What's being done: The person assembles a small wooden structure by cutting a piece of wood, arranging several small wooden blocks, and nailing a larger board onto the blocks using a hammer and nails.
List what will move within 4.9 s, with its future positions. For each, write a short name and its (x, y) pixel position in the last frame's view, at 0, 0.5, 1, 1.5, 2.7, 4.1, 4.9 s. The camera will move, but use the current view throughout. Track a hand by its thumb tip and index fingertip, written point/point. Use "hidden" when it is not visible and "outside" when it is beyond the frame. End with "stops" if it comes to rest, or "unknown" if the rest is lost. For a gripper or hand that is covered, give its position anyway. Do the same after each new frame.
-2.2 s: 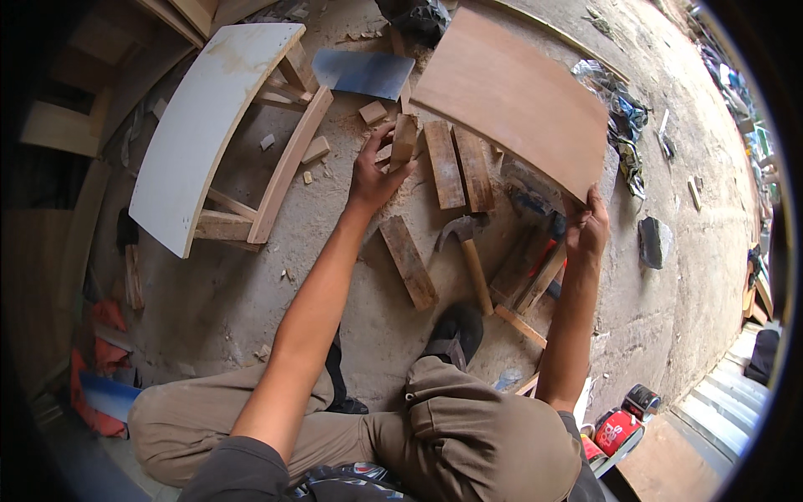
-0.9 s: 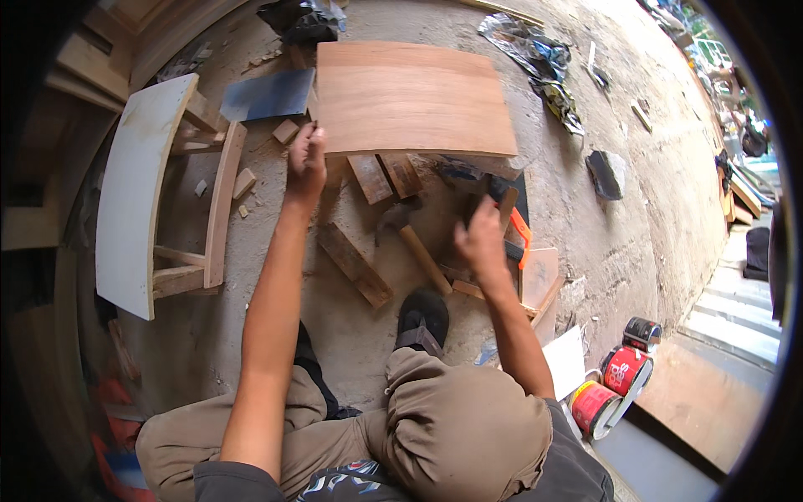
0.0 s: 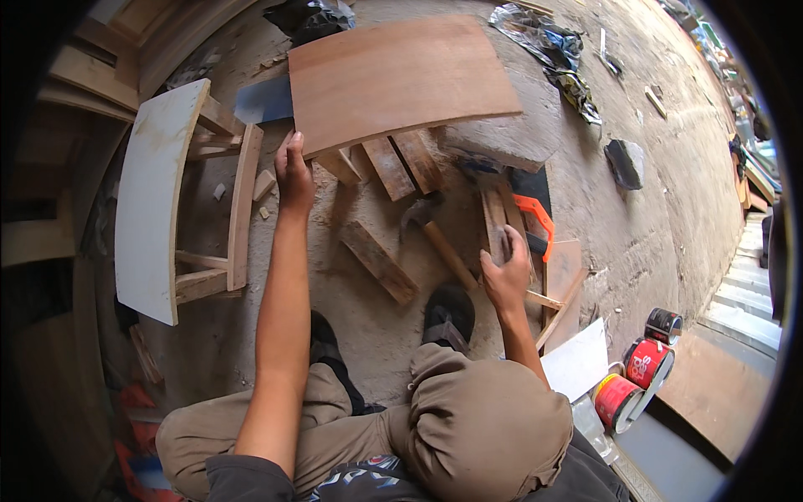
reddish plywood board: (401, 82) (391, 79) (402, 85) (436, 72) (427, 81) stops
short wooden block: (339, 167) (339, 167) (339, 167) (346, 155) (351, 160) stops
short wooden block: (494, 223) (512, 122) (504, 142) (507, 151) (506, 151) (518, 141) (518, 141)
left hand: (300, 135)/(315, 126) (292, 144)/(308, 134) (296, 127)/(316, 111) (307, 111)/(331, 109) (301, 103)/(341, 86) (336, 88)/(349, 104) (328, 82)/(347, 93)
right hand: (486, 252)/(507, 226) (508, 143)/(524, 120) (513, 99)/(508, 100) (558, 115)/(547, 109) (537, 118)/(524, 115) (524, 129)/(541, 114) (506, 220)/(533, 206)

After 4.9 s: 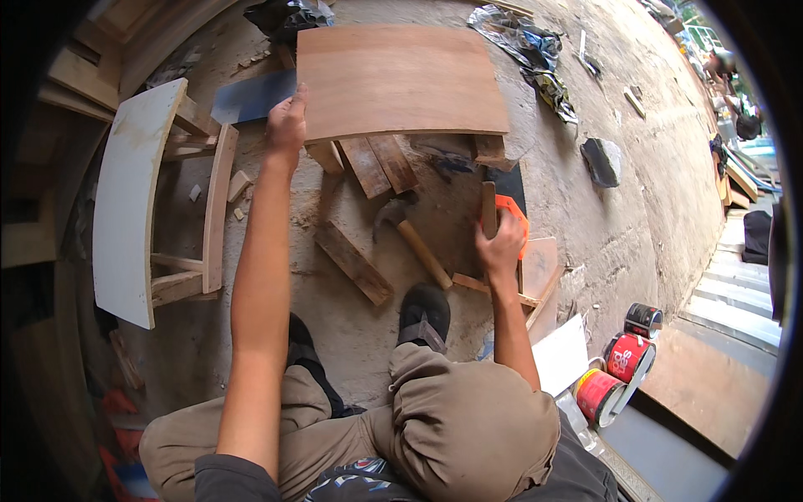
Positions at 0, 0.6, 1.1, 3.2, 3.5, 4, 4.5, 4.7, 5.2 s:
weathered wooden block: (488, 213) (546, 174) hidden hidden hidden hidden hidden hidden hidden
left hand: (300, 84)/(319, 95) (286, 90)/(307, 92) (289, 91)/(307, 93) (322, 151)/(320, 110) (325, 150)/(317, 110) (322, 152)/(317, 114) (323, 156)/(318, 114) (322, 153)/(317, 113) (307, 139)/(313, 112)
right hand: (478, 219)/(506, 205) (564, 175)/(542, 162) (479, 137)/(515, 113) (432, 142)/(410, 102) (442, 138)/(412, 103) (434, 142)/(412, 107) (435, 140)/(413, 107) (433, 141)/(412, 105) (427, 143)/(411, 106)

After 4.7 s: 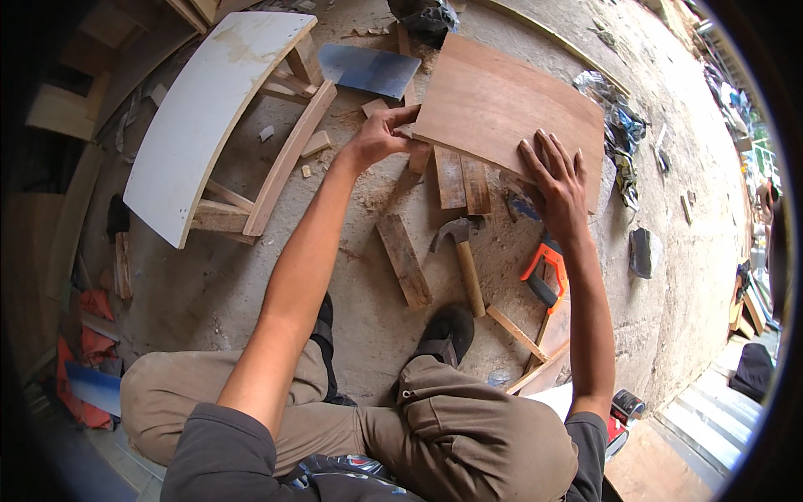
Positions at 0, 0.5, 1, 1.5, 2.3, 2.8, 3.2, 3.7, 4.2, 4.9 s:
reddish plywood board: (512, 112) (515, 112) (516, 113) (516, 113) (520, 119) (520, 121) (519, 125) (524, 126) (520, 123) (514, 119)
left hand: (427, 149)/(433, 110) (424, 131)/(430, 108) (421, 114)/(427, 117) (401, 96)/(440, 104) (456, 102)/(449, 115) (447, 103)/(447, 111) (441, 104)/(443, 109) (437, 99)/(438, 107) (439, 104)/(441, 112) (411, 23)/(406, 32)
right hand: (527, 182)/(525, 143) (522, 182)/(523, 144) (523, 183)/(523, 144) (523, 184)/(525, 145) (512, 206)/(517, 192) (503, 241)/(505, 234) (530, 253)/(533, 250) (551, 272)/(551, 269) (602, 227)/(602, 223) (490, 130)/(513, 99)

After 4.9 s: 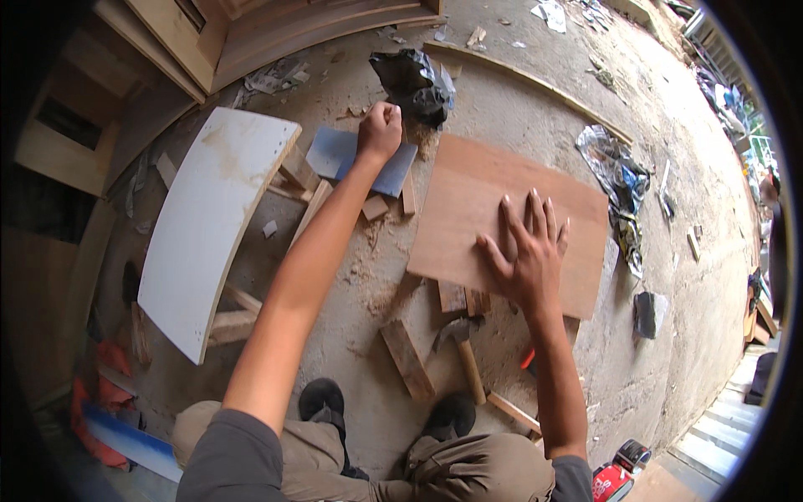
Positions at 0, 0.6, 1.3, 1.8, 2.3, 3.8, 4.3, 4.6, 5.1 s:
left hand: (395, 108)/(392, 116) (415, 112)/(410, 103) (425, 102)/(415, 101) (407, 101)/(401, 102) (396, 231)/(405, 219) (432, 277)/(428, 224) (425, 267)/(425, 226) (361, 244)/(375, 222) (398, 232)/(400, 212)

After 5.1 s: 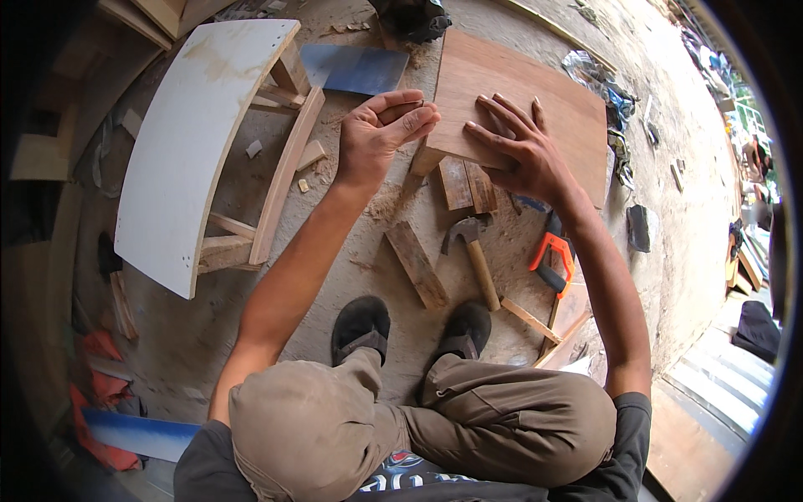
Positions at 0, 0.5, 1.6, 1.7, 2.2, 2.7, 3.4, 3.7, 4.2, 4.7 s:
small metal nail: (425, 104) hidden hidden hidden (442, 110) (449, 129) (441, 131) (442, 136) (453, 143) (445, 136)
left hand: (420, 110)/(418, 95) (436, 158)/(427, 119) (380, 130)/(401, 124) (379, 121)/(399, 114) (435, 119)/(438, 108) (443, 135)/(445, 124) (442, 139)/(441, 126) (440, 142)/(438, 131) stops

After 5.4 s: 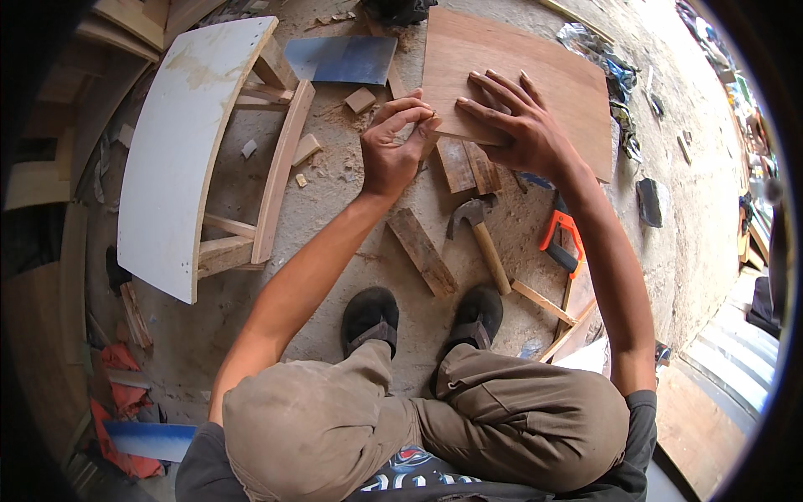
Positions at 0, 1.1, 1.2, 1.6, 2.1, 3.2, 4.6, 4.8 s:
claw hammer with wooden handle: (483, 240) (497, 253) (507, 235) (498, 128) (491, 126) (490, 137) (516, 96) (514, 97)
left hand: (435, 121)/(434, 115) (435, 122)/(434, 116) (436, 123)/(434, 118) (438, 124)/(436, 118) (438, 124)/(435, 116) (437, 123)/(437, 117) (439, 144)/(436, 117) (441, 149)/(426, 107)
right hand: (486, 145)/(457, 102) (494, 259)/(490, 249) (505, 251)/(498, 239) (514, 159)/(507, 136) (504, 156)/(501, 131) (501, 160)/(498, 136) (490, 123)/(517, 104) (486, 128)/(516, 107)

